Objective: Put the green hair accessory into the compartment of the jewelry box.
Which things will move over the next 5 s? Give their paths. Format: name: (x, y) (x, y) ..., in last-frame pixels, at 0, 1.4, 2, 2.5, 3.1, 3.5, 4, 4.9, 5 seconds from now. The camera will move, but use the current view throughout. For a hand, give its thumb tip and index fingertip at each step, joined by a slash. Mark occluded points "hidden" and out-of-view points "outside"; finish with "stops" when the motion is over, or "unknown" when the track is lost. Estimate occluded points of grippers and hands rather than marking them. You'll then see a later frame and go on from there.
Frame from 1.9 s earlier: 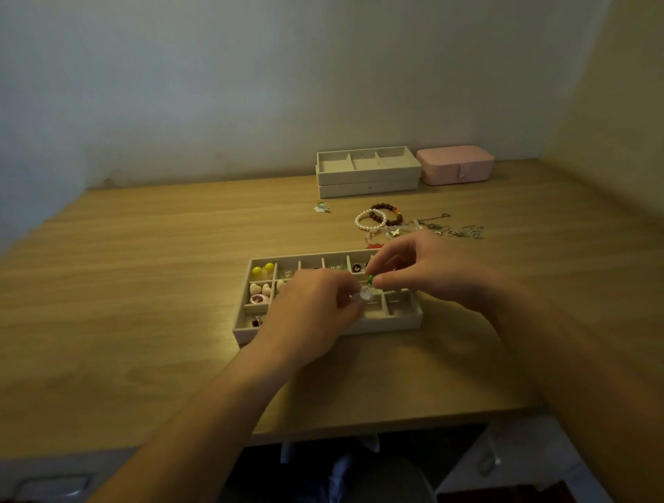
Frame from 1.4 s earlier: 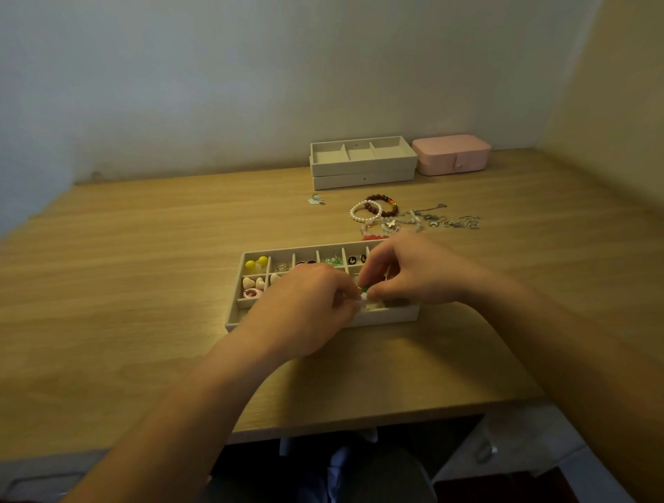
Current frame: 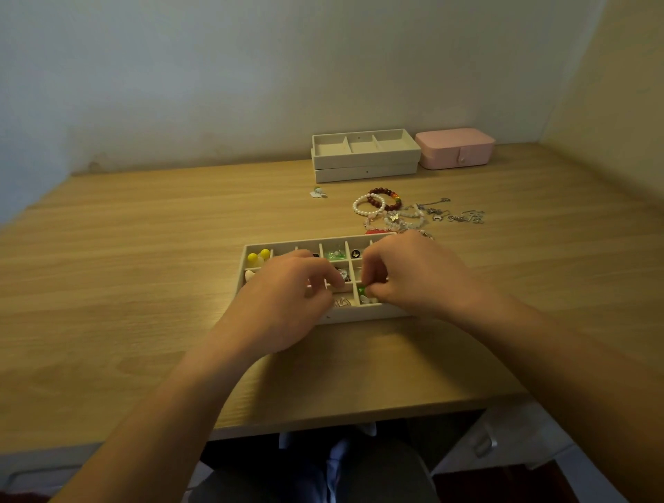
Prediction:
green and white hair accessory: (317, 193) (317, 193) (321, 192) (328, 189) (341, 209) (350, 219) (371, 218) (359, 225) (361, 227)
left hand: (326, 289)/(347, 285) (316, 237)/(328, 227) (313, 192)/(323, 177) (328, 190)/(328, 184) (339, 206)/(346, 194) (346, 209)/(354, 198) (360, 210)/(369, 200) (352, 220)/(355, 195) (355, 221)/(354, 191)
right hand: (365, 284)/(360, 284) (379, 225)/(361, 210) (355, 179)/(346, 174) (353, 170)/(345, 169) (345, 207)/(346, 194) (363, 199)/(355, 204) (369, 204)/(349, 222) (363, 205)/(347, 202) (367, 203)/(348, 209)

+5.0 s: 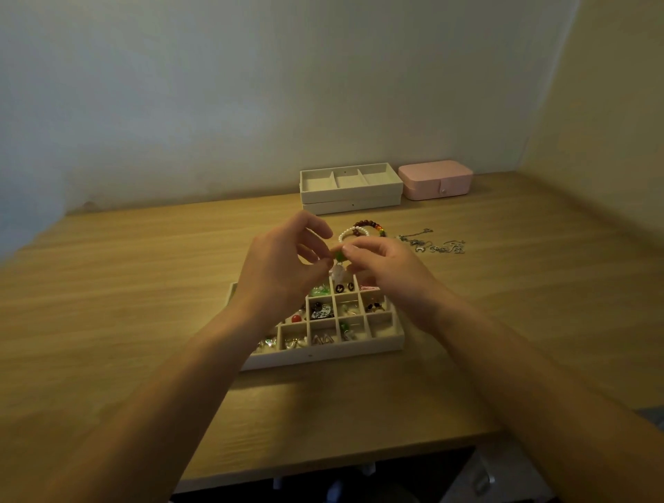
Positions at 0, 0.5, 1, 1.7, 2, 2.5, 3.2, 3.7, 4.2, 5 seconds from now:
green and white hair accessory: (339, 267) (350, 287) (344, 274) (342, 282) (350, 306) (357, 325) (357, 334) (357, 333) (281, 337) (281, 337)
jewelry tray with many small compartments: (311, 319) (311, 319) (311, 319) (311, 319) (311, 319) (311, 319) (311, 319) (311, 319) (311, 319) (285, 321)
left hand: (334, 260)/(332, 233) (342, 284)/(337, 265) (357, 283)/(341, 273) (350, 289)/(343, 279) (351, 309)/(348, 299) (364, 327)/(356, 317) (324, 327)/(344, 319) (315, 321)/(335, 314) (319, 326)/(342, 316) (310, 351)/(306, 349)
right hand: (345, 243)/(328, 249) (348, 270)/(345, 275) (346, 265)/(338, 262) (347, 276)/(341, 272) (351, 297)/(348, 292) (352, 314)/(350, 313) (346, 320)/(344, 319) (347, 313)/(348, 314) (368, 310)/(347, 320) (373, 302)/(363, 288)

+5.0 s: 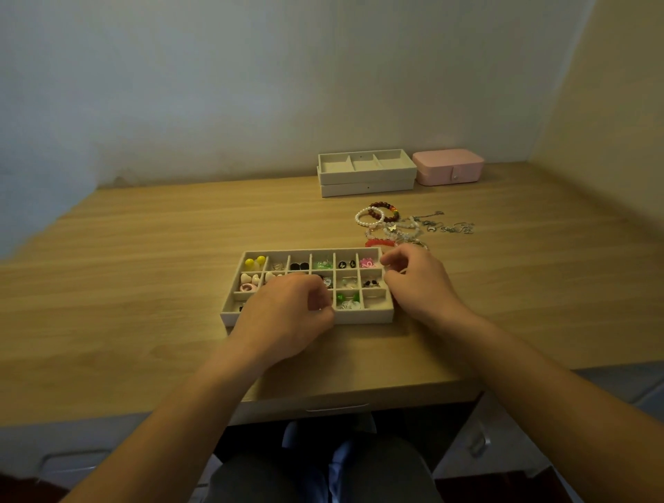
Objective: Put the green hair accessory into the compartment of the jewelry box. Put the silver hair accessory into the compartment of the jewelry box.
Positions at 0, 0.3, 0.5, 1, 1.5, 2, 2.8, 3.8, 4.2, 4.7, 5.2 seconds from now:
jewelry tray with many small compartments: (309, 284) (272, 286) (252, 285) stops
red bead bracelet: (380, 244) (380, 244) (380, 244) (377, 246) (384, 228) (390, 240) (381, 237) stops
small silver accessory: hidden hidden hidden (364, 253) (367, 250) (360, 234) (364, 220) (366, 216) (354, 217) (306, 257) (297, 265)
left hand: (334, 307)/(330, 305) (322, 305)/(313, 299) (334, 305)/(322, 300) (332, 238)/(341, 234) (364, 246)/(367, 241) (359, 236)/(360, 232) (363, 224)/(359, 218) (364, 221)/(362, 217) (355, 225)/(354, 220) (304, 264)/(302, 256) (297, 273)/(299, 265)
right hand: (389, 270)/(380, 258) (353, 277)/(345, 267) (348, 276)/(331, 265) (381, 255)/(379, 247) (394, 217)/(390, 215) (403, 223)/(400, 220) (370, 221)/(362, 212) (372, 220)/(368, 215) (359, 224)/(353, 215) (315, 266)/(303, 255) (312, 263)/(301, 262)

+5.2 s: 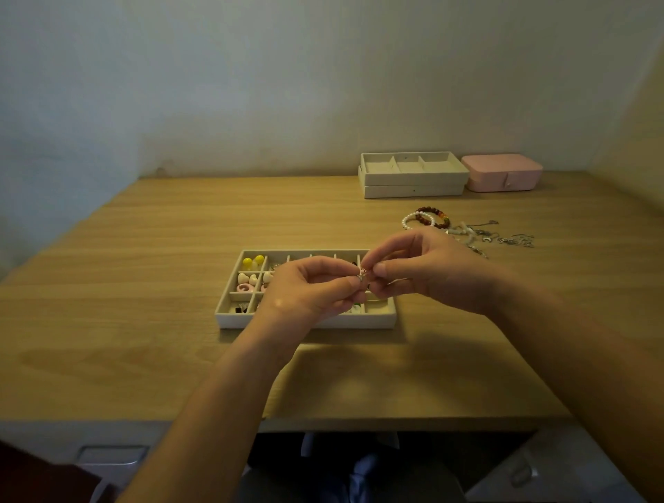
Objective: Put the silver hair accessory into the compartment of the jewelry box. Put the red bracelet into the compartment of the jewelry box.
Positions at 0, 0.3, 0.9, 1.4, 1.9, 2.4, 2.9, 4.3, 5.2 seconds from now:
jewelry tray with many small compartments: (307, 288) (307, 288) (307, 288) (307, 288) (307, 288) (306, 293) (321, 323) (328, 324) (328, 324)
red bead bracelet: (445, 247) (445, 247) (445, 247) (445, 247) (445, 247) (445, 247) (445, 247) (453, 250) (410, 243)
small silver accessory: (363, 274) (371, 278) (374, 303) (374, 308) (373, 309) (393, 350) stops
silver charm bracelet: (461, 232) (461, 232) (461, 232) (461, 232) (461, 232) (461, 232) (461, 232) (483, 209) (480, 217)
left hand: (359, 282)/(360, 273) (366, 289)/(367, 280) (338, 294)/(344, 289) (337, 297)/(343, 292) (335, 297)/(340, 294) (353, 319)/(345, 320) (373, 362)/(362, 360) (422, 241)/(431, 234) (412, 231)/(406, 225)
right hand: (375, 272)/(362, 270) (377, 281)/(367, 273) (377, 295)/(367, 293) (374, 302)/(369, 300) (367, 299)/(364, 294) (379, 272)/(371, 279) (389, 294)/(407, 317) (496, 191)/(479, 196) (484, 191)/(474, 197)

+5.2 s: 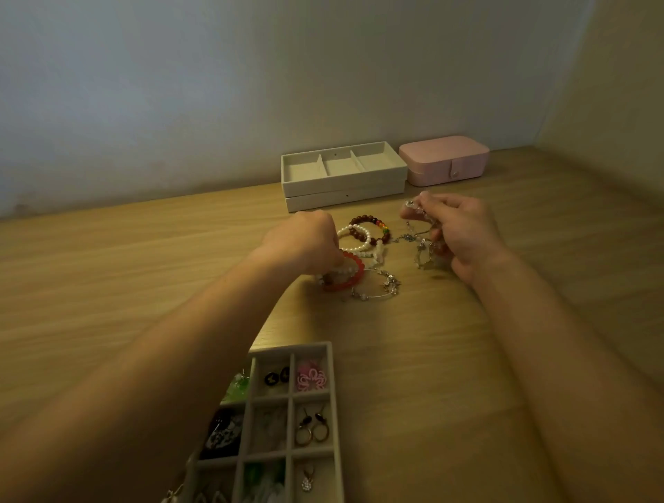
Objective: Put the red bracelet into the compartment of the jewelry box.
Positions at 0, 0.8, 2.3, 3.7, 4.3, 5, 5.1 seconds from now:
small silver accessory: hidden hidden (259, 356) (277, 409) (310, 470) outside outside
silver charm bracelet: (421, 228) hidden hidden hidden (395, 264) stops
left hand: (343, 254)/(336, 247) (387, 287)/(380, 287) (262, 383)/(270, 334) (279, 418)/(271, 402) (279, 439)/(262, 436) (260, 443)/(247, 442) (259, 447)/(247, 446)
right hand: (423, 194)/(412, 202) (389, 228)/(379, 244) (271, 363)/(265, 349) (286, 419)/(274, 379) (317, 452)/(301, 460) (314, 479)/(301, 489) (313, 477)/(305, 485)

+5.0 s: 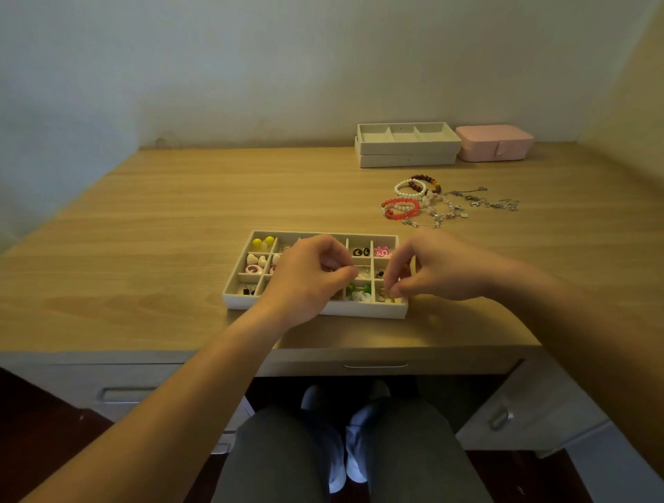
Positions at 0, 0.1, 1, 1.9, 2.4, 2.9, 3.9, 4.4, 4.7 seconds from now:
jewelry tray with many small compartments: (317, 273) (317, 273) (317, 273) (302, 261) (270, 216) (267, 197) stops
small silver accessory: (393, 299) (394, 299) (393, 294) (326, 206) stops
three-compartment tray: (407, 137) (407, 137) (407, 137) (407, 137) (407, 137) (407, 137) (401, 124) (406, 217) (394, 277)
left hand: (357, 269)/(352, 265) (357, 271)/(351, 267) (357, 270)/(352, 267) (359, 283)/(352, 281) (304, 228)/(304, 227) (355, 173)/(342, 173) (349, 139)/(350, 144) (335, 197)/(326, 196) (314, 250)/(306, 261)
right hand: (387, 290)/(380, 292) (386, 290)/(381, 293) (389, 279)/(382, 283) (374, 256)/(373, 259) (328, 209)/(327, 213) (393, 168)/(389, 158) (447, 127)/(463, 119) (476, 180)/(472, 209) (460, 232)/(463, 255)

